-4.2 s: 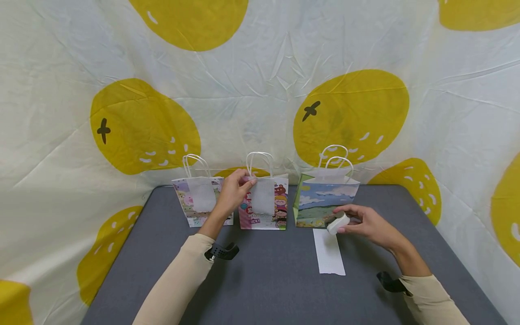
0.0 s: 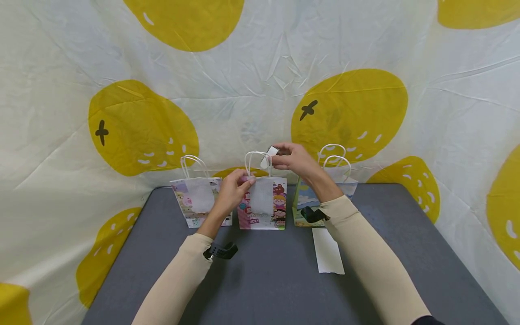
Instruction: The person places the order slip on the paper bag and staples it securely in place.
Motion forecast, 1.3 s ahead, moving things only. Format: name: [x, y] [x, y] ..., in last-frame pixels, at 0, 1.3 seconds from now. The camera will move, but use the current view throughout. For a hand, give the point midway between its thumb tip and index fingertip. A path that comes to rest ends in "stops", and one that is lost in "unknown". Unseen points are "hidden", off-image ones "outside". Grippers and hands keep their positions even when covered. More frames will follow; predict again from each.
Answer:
small white stapler: [269, 158] [259, 171]
right hand: [275, 152] [262, 165]

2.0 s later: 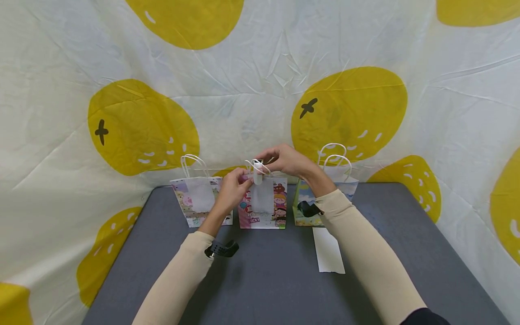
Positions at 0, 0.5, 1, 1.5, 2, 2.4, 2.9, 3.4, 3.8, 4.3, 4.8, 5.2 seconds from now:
right hand: [261, 168] [262, 164] [263, 159] [258, 171] [262, 176] [261, 180] [260, 183] [262, 183] [263, 183] [264, 183] [263, 180] [263, 177]

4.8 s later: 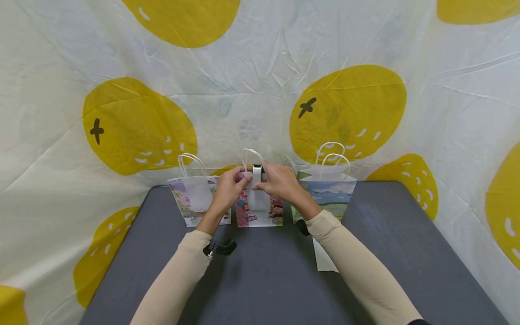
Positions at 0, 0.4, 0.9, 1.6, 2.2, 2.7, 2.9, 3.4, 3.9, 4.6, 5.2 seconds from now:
small white stapler: [257, 177] [257, 176] [257, 173] [262, 167] [266, 164] [269, 164] [274, 163] [283, 166] [294, 177] [313, 198] [333, 213]
right hand: [261, 180] [261, 177] [258, 173] [261, 170] [265, 170] [272, 169] [275, 166] [287, 169] [297, 180] [317, 203] [338, 217]

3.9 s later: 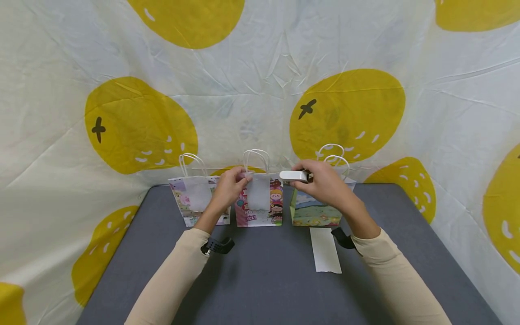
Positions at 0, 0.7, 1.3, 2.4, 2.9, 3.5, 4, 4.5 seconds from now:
small white stapler: [294, 176] [313, 198] [333, 212] [358, 236] [362, 242] stops
left hand: [256, 177] [256, 176] [256, 176] [255, 176] [255, 174] [253, 172] [250, 165] [247, 165]
right hand: [298, 180] [317, 203] [337, 217] [362, 239] [367, 244] [360, 235] [355, 208] [358, 185]

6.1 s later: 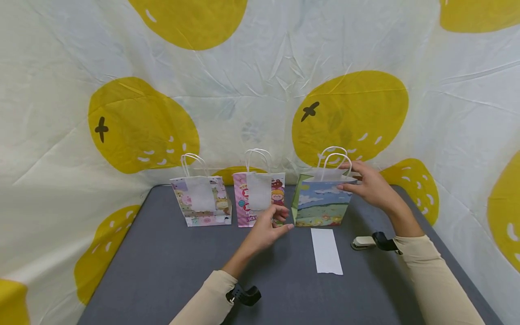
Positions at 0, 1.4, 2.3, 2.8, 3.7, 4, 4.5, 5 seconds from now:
white order slip: [327, 251] [327, 251] [327, 252] [327, 248] [326, 213] [327, 208] [325, 202] [326, 196]
left hand: [296, 219] [320, 233] [324, 238] [322, 235] [323, 203] [324, 199] [324, 196] [322, 181]

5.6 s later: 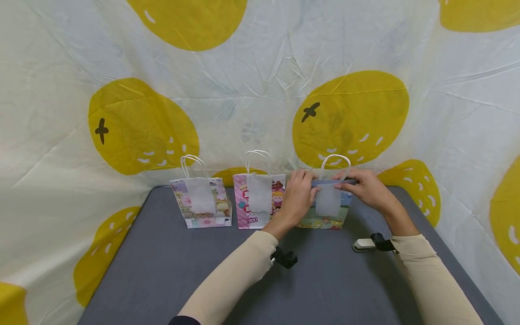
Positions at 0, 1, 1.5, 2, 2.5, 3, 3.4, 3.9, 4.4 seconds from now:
right hand: [341, 185] [341, 186] [340, 186] [339, 186] [339, 186] [339, 186] [343, 183] [359, 191] [362, 212]

